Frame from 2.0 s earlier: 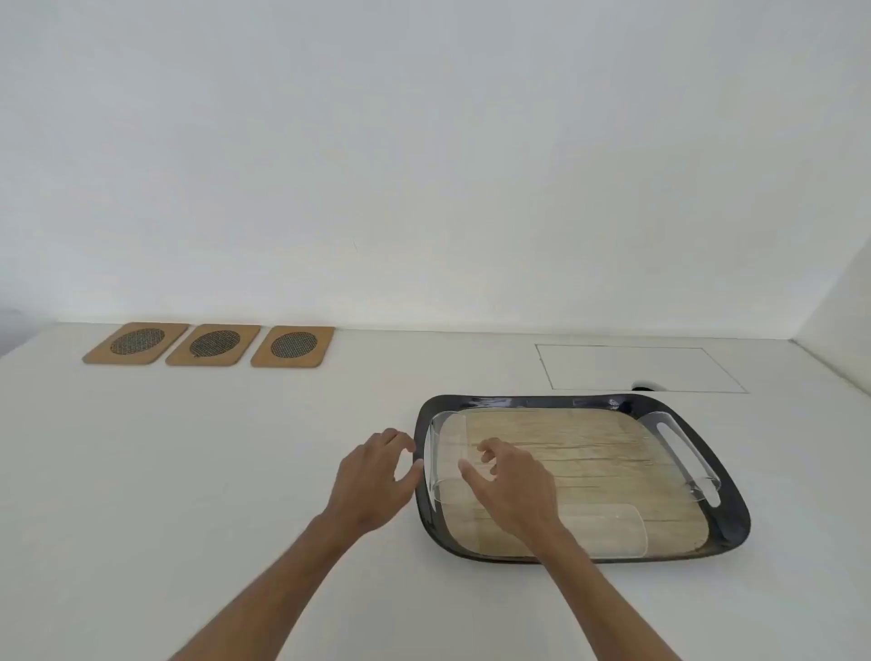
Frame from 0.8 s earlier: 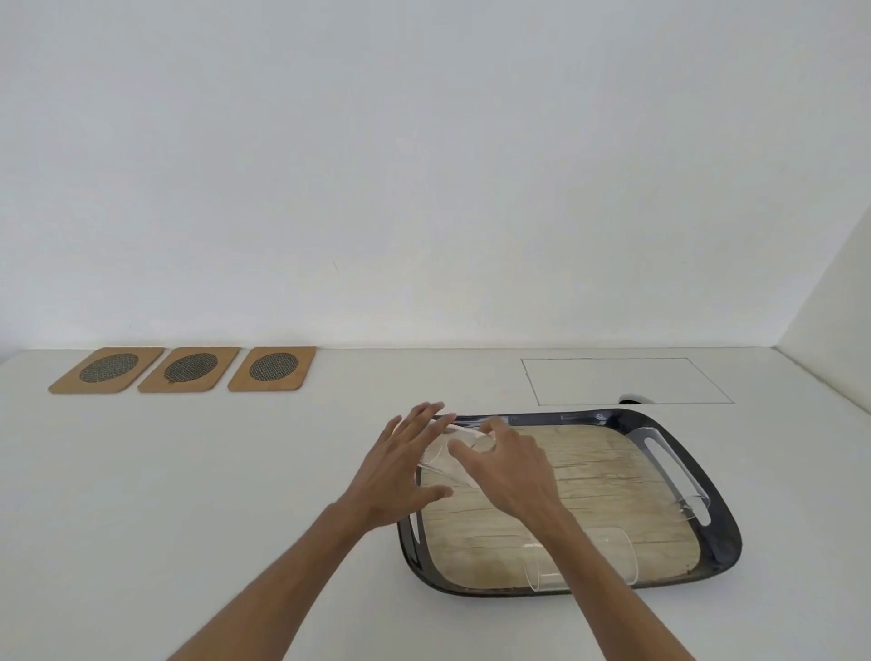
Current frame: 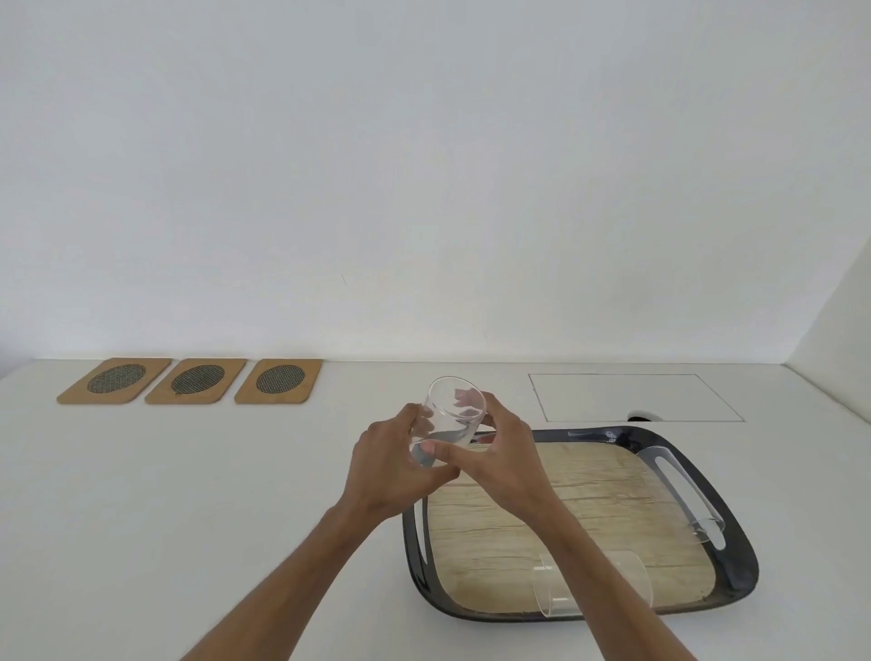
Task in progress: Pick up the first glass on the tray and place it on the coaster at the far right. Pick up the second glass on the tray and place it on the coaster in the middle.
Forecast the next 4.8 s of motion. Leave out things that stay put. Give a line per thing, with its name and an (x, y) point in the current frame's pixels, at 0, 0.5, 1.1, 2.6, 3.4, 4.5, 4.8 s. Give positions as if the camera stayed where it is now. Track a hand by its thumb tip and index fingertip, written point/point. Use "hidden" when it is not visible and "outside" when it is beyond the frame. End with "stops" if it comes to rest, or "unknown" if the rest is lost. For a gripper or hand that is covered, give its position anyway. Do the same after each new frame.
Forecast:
clear drinking glass: (446, 420) (418, 403) (364, 397) (280, 353) stops
left hand: (462, 461)/(431, 420) (426, 448)/(410, 404) (328, 485)/(301, 442) (233, 475)/(217, 443) (236, 476)/(218, 443) (251, 494)/(234, 472) (321, 523)/(314, 516)
right hand: (424, 445)/(451, 396) (391, 436)/(419, 383) (335, 415)/(371, 377) (257, 362)/(290, 342) (251, 362)/(298, 335) (348, 443)/(357, 446) (421, 478)/(429, 478)

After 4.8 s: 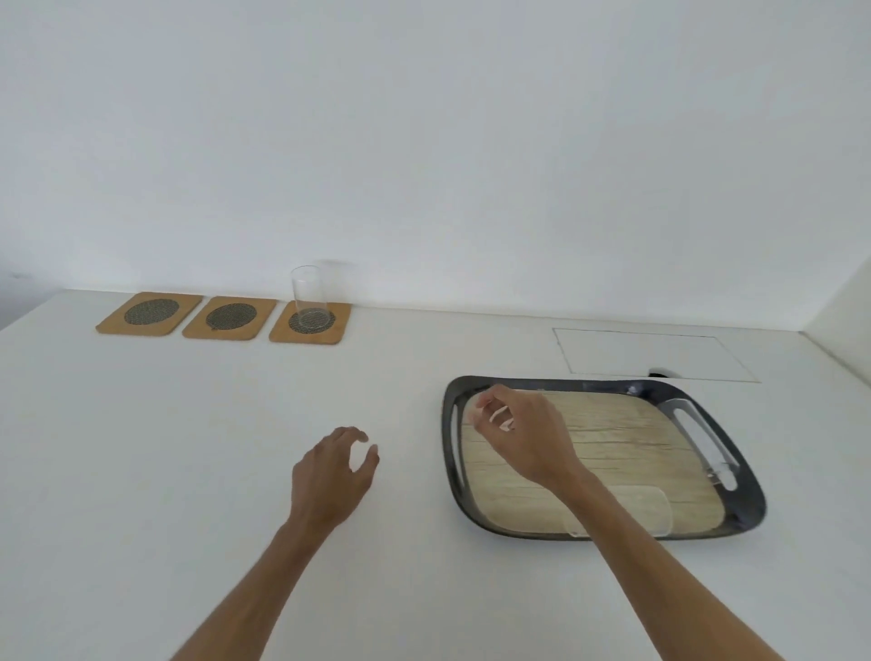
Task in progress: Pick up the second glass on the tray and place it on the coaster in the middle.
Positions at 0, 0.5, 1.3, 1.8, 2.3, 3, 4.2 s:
clear drinking glass: (619, 512) (619, 512) (629, 508) (659, 446) (671, 409) (613, 396) (296, 332)
left hand: (373, 449)/(365, 442) (551, 484)/(542, 467) (619, 533)/(595, 471) (653, 494)/(617, 441) (661, 455)/(649, 407) (631, 443)/(594, 388) (315, 371)/(297, 325)
right hand: (472, 411)/(478, 413) (607, 459)/(610, 446) (636, 531)/(617, 482) (649, 476)/(654, 392) (658, 456)/(676, 348) (596, 436)/(594, 371) (265, 359)/(312, 317)

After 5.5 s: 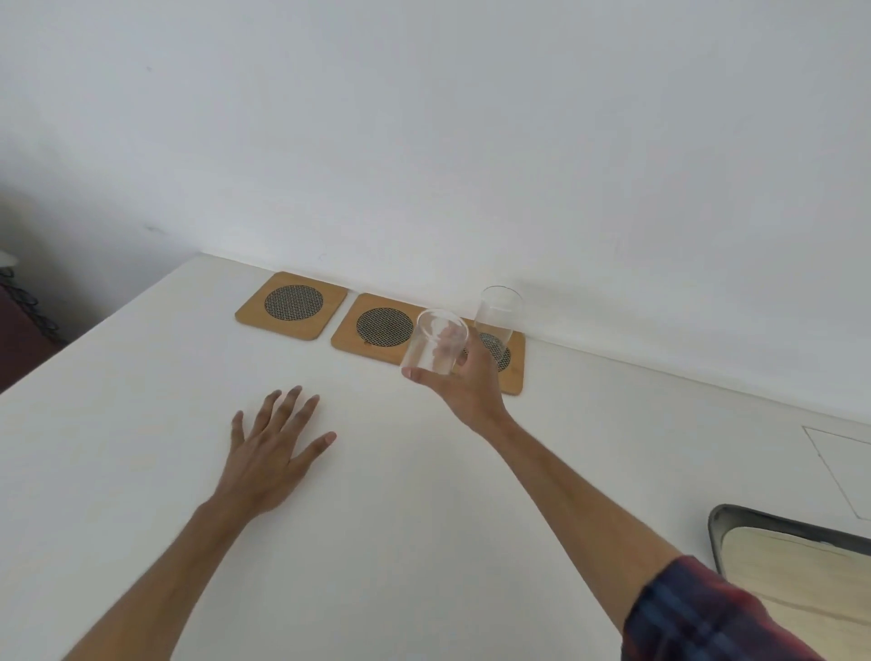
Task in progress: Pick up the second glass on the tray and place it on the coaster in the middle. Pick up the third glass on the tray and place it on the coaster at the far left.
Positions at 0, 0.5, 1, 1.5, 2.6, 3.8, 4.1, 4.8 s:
clear drinking glass: (434, 346) (398, 303) (389, 296) stops
left hand: (327, 437)/(313, 394) (323, 437)/(309, 389) (322, 435)/(309, 387) (323, 434)/(311, 388) (329, 442)/(309, 405) outside outside outside
right hand: (401, 368)/(438, 333) (375, 315)/(407, 294) (368, 307)/(397, 284) (361, 316)/(399, 286) (514, 450)/(523, 465) outside outside outside

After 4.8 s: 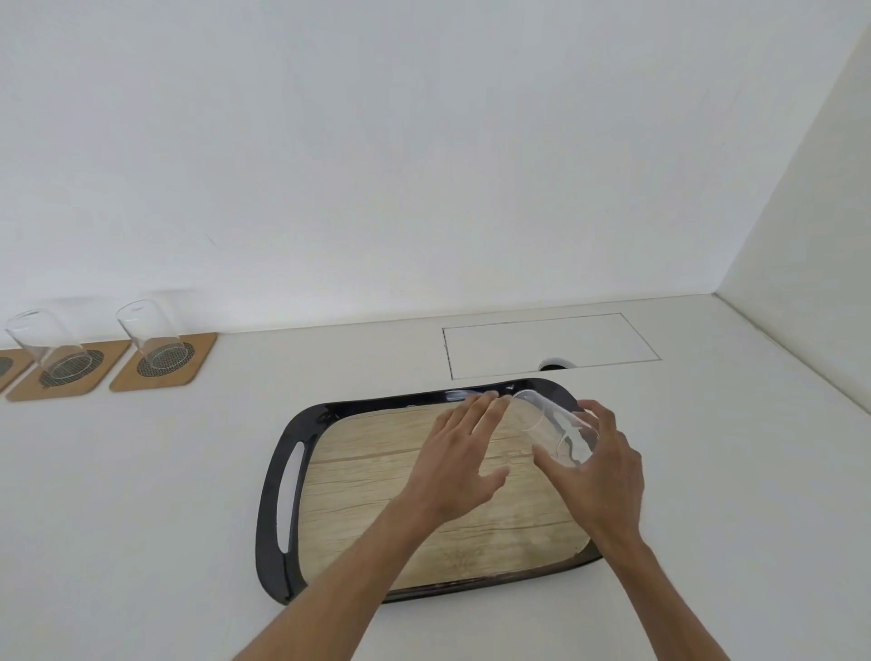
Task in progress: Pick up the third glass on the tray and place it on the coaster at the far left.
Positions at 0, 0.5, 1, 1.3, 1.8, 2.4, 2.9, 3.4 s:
clear drinking glass: (553, 428) (543, 386) (477, 367) (403, 375) (216, 390) (32, 406) outside outside
left hand: (513, 466)/(509, 392) (538, 437)/(522, 382) (499, 422)/(470, 378) (431, 427)/(400, 383) (231, 443)/(215, 392) outside outside outside
right hand: (529, 450)/(576, 404) (510, 416)/(572, 354) (451, 411)/(474, 363) (373, 423)/(404, 370) (158, 437)/(218, 383) outside/(55, 396) outside outside

